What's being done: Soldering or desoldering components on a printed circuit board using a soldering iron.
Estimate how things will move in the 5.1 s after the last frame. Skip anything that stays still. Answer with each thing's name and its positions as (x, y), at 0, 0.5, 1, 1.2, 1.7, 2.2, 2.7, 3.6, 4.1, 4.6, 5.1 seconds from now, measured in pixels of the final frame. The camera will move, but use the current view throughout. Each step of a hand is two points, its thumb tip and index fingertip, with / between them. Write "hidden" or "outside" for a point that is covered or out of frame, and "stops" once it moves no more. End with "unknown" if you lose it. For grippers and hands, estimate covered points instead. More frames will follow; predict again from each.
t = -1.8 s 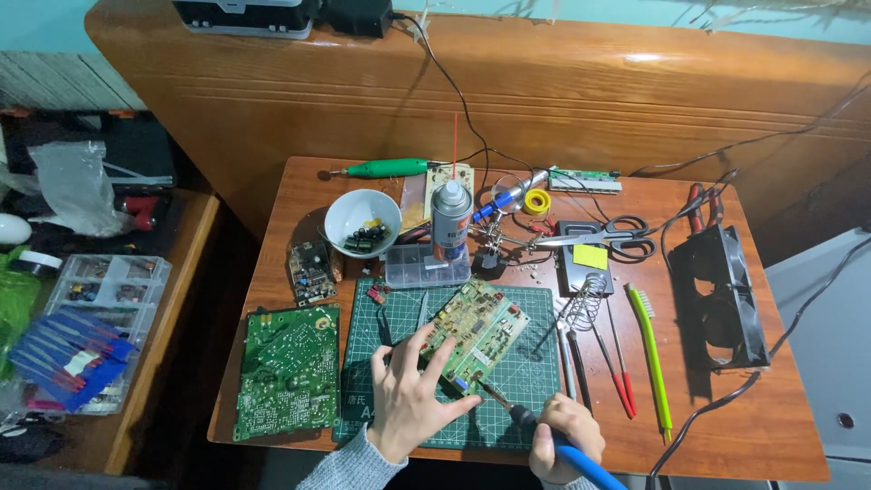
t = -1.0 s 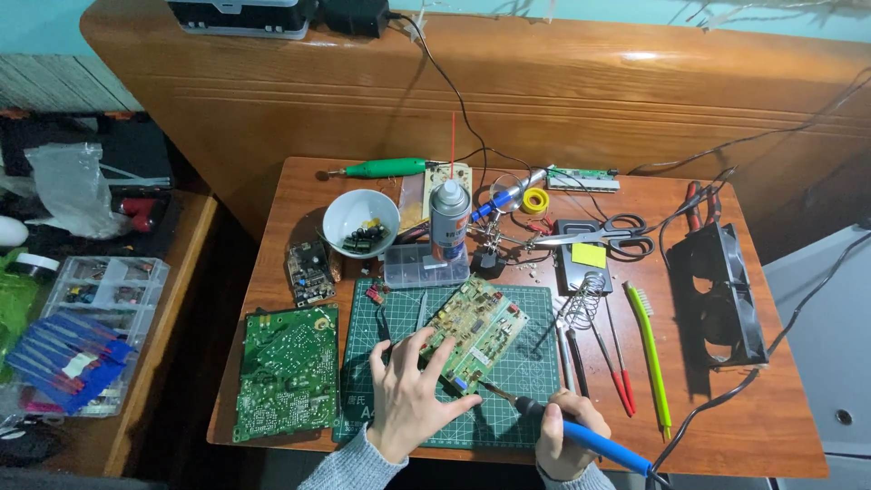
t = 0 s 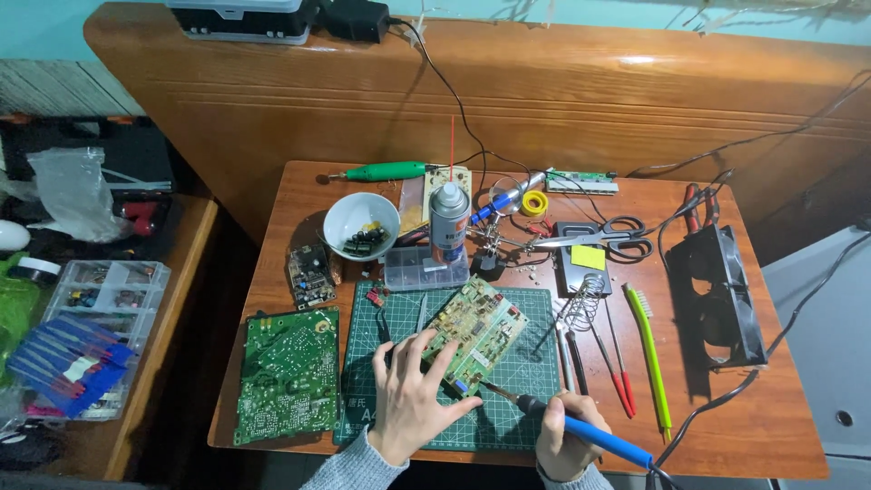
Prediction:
blue-handled soldering iron: (557, 419) (559, 425) (560, 418) (558, 413) (568, 414) (571, 421) (574, 424) (561, 418) stops
left hand: (480, 401)/(454, 342) (480, 399)/(454, 343) (479, 398)/(454, 343) (479, 400)/(453, 342) (481, 399)/(455, 338) (478, 398)/(460, 333) (459, 369)/(438, 317) (470, 402)/(462, 328) stops
right hand: (556, 400)/(552, 407) (558, 405)/(553, 414) (560, 398)/(557, 402) (559, 395)/(556, 403) (574, 397)/(565, 399) (558, 413)/(565, 403) (570, 416)/(570, 409) (557, 406)/(555, 410) (555, 406)/(552, 411) (552, 406)/(552, 409) (559, 405)/(554, 409)

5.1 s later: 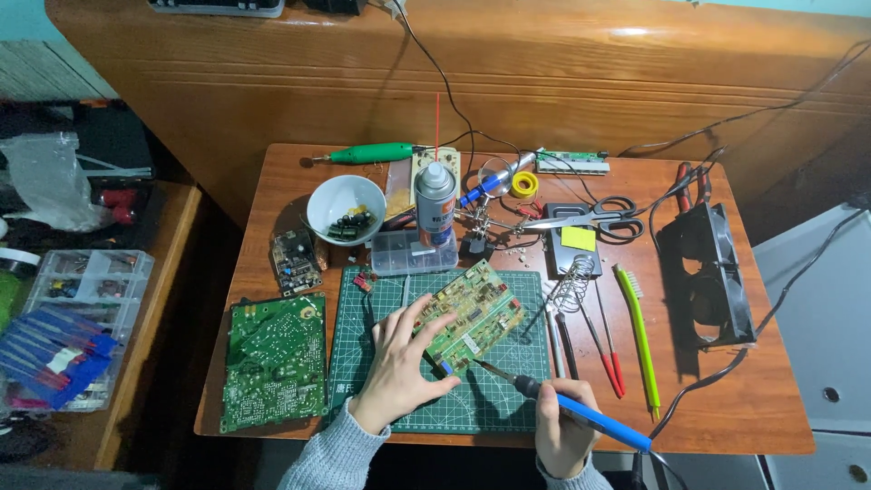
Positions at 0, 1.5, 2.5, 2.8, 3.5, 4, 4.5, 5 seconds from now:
left hand: (457, 382)/(453, 316) (458, 383)/(453, 315) (459, 380)/(455, 314) (460, 382)/(456, 314) (462, 380)/(461, 326) (453, 374)/(468, 342) (441, 361)/(433, 320) (429, 348)/(427, 322)

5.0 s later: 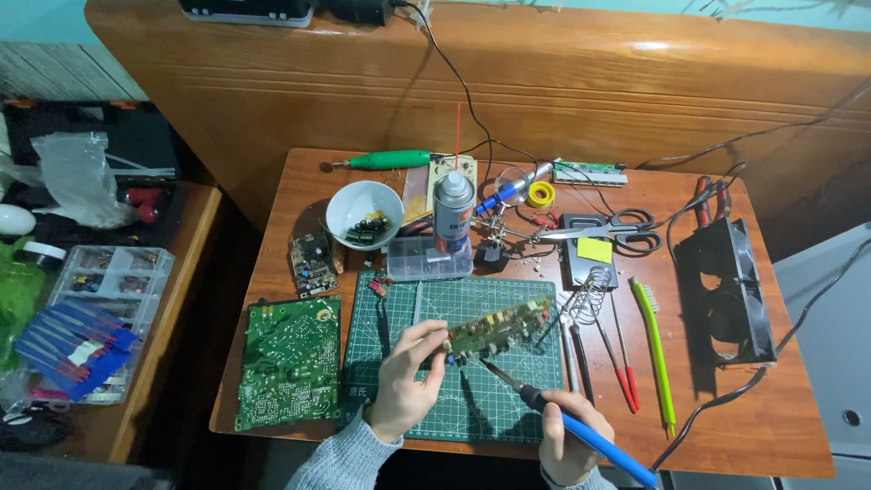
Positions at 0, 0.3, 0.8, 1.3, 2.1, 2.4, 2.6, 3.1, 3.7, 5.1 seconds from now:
blue-handled soldering iron: (555, 414) (547, 415) (543, 416) (540, 417) (539, 419) (534, 418) (536, 419) (537, 431) stops
left hand: (443, 355)/(443, 329) (443, 348)/(435, 310) (444, 350)/(435, 315) (445, 351)/(433, 314) (446, 351)/(436, 318) (446, 354)/(438, 321) (446, 353)/(439, 320) (446, 353)/(433, 317) (445, 354)/(430, 315) (446, 353)/(438, 321)
right hand: (551, 402)/(545, 395) (541, 399)/(535, 390) (533, 402)/(534, 397) (529, 404)/(531, 399) (530, 408)/(533, 407) (523, 408)/(527, 406) (526, 408)/(529, 407) (525, 419)/(527, 417) (508, 423)/(514, 417) (519, 417)/(523, 415)

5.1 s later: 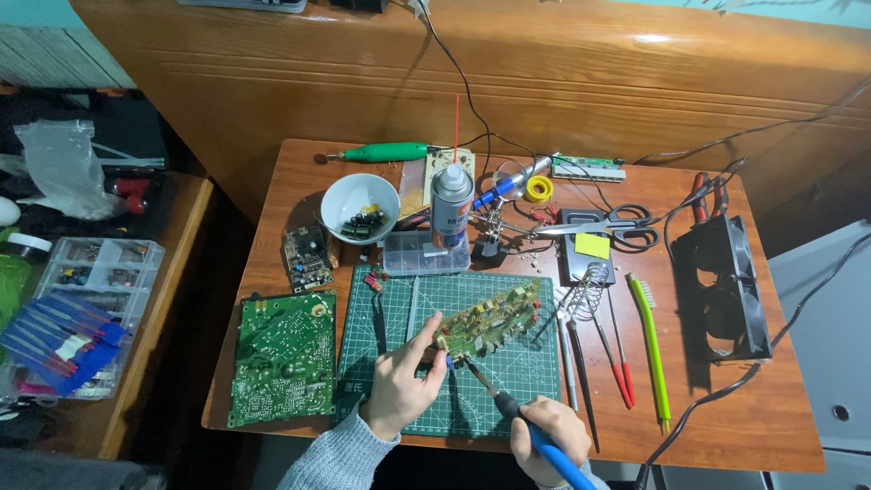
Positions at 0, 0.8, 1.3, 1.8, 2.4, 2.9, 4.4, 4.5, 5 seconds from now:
blue-handled soldering iron: (528, 429) (531, 415) (531, 415) (537, 418) (524, 431) (520, 435) (539, 410) stops
right hand: (516, 414)/(520, 412) (524, 402)/(526, 402) (524, 403)/(525, 401) (528, 402)/(531, 406) (511, 415)/(515, 414) (506, 424)/(510, 420) (535, 399)/(535, 399) stops

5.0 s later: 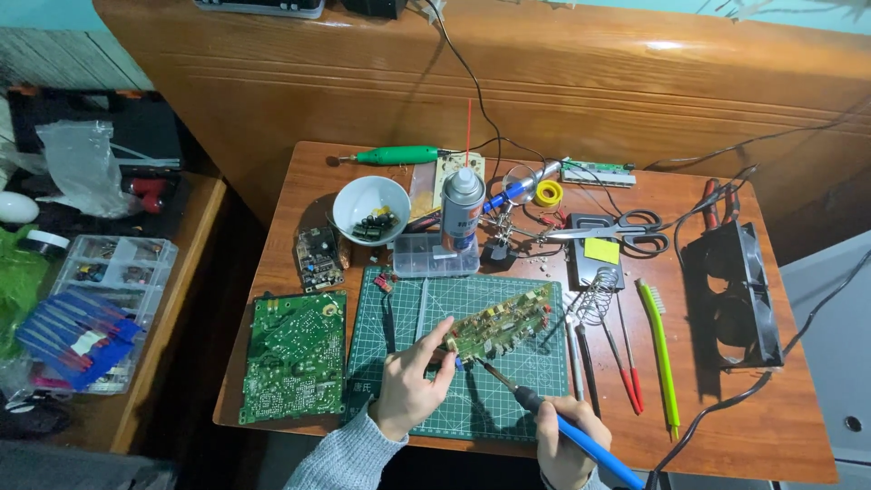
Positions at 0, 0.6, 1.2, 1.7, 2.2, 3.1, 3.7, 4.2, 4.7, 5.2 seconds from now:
blue-handled soldering iron: (550, 416) (552, 422) (549, 415) (552, 416) (554, 416) (575, 426) (562, 445) (548, 448) (533, 442) (533, 443)
right hand: (547, 402)/(543, 404) (548, 406)/(551, 419) (546, 402)/(545, 403) (552, 402)/(551, 410) (551, 400)/(548, 408) (575, 413)/(574, 407) (561, 434)/(566, 430) (542, 440)/(543, 435) (524, 432)/(524, 425) (519, 436)/(522, 429)

